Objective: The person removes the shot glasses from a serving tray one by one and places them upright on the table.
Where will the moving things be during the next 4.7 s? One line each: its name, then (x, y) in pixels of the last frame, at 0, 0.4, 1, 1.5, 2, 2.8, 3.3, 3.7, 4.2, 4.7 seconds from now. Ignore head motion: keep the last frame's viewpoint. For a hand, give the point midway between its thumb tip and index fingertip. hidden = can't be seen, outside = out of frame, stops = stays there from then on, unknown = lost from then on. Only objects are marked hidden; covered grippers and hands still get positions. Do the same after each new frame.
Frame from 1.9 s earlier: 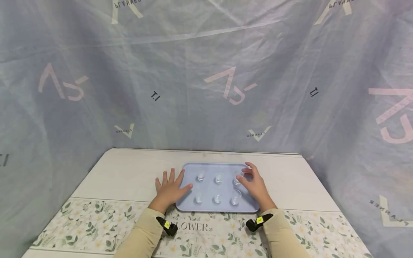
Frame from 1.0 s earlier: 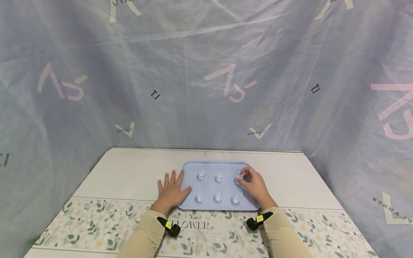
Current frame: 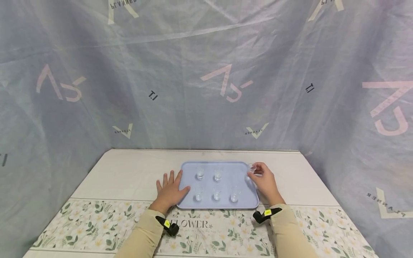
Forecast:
clear shot glass: (251, 170) (261, 169) (274, 169) (287, 171) (288, 174) stops
right hand: (251, 170) (262, 169) (277, 168) (288, 169) (289, 174) (263, 170) (242, 181) (238, 187) (235, 195) (235, 194)

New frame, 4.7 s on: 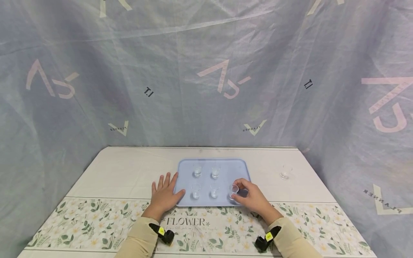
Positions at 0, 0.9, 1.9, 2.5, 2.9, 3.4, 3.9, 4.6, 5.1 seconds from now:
clear shot glass: (233, 192) (250, 181) (266, 172) stops
right hand: (232, 192) (249, 179) (266, 171) (270, 172) (269, 172) (267, 169) (265, 164) (243, 160) (233, 160)

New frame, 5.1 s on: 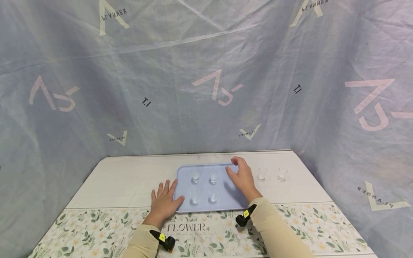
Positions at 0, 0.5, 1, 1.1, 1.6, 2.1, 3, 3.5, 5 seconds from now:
clear shot glass: (213, 178) (213, 178) (213, 178) (213, 178) (213, 176) (215, 176) (237, 176) (259, 182) (287, 185)
right hand: (230, 164) (222, 166) (214, 171) (214, 172) (214, 176) (215, 176) (237, 175) (259, 182) (292, 182)

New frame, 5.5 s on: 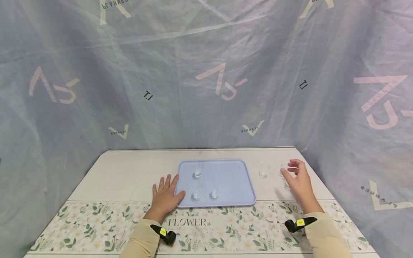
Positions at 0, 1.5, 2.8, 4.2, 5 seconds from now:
clear shot glass: (214, 193) (214, 193) (216, 190) (259, 178) (266, 182)
right hand: (288, 165) (221, 178) (215, 188) (259, 176) (267, 177)

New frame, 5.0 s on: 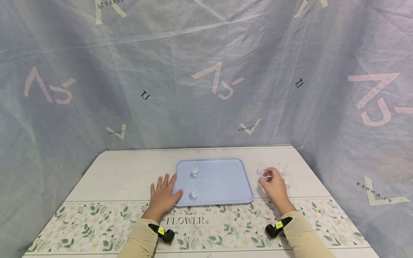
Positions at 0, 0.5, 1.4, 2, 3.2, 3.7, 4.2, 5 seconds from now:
clear shot glass: (195, 171) (195, 171) (195, 171) (195, 171) (195, 170) (198, 171) (211, 172) (254, 182)
right hand: (265, 175) (265, 177) (241, 162) (210, 170) (195, 170) (198, 172) (212, 172) (253, 183)

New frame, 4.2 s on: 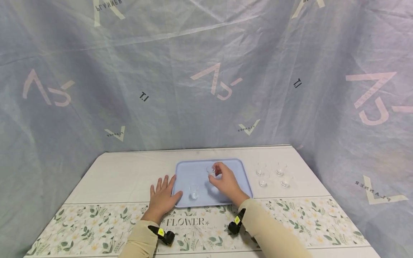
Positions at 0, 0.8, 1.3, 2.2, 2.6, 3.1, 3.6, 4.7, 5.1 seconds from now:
clear shot glass: (211, 173) (254, 182) (279, 192) (295, 193) stops
right hand: (212, 173) (253, 183) (279, 193) (296, 195) (297, 194) (299, 180) (267, 168) (195, 187) (194, 191)

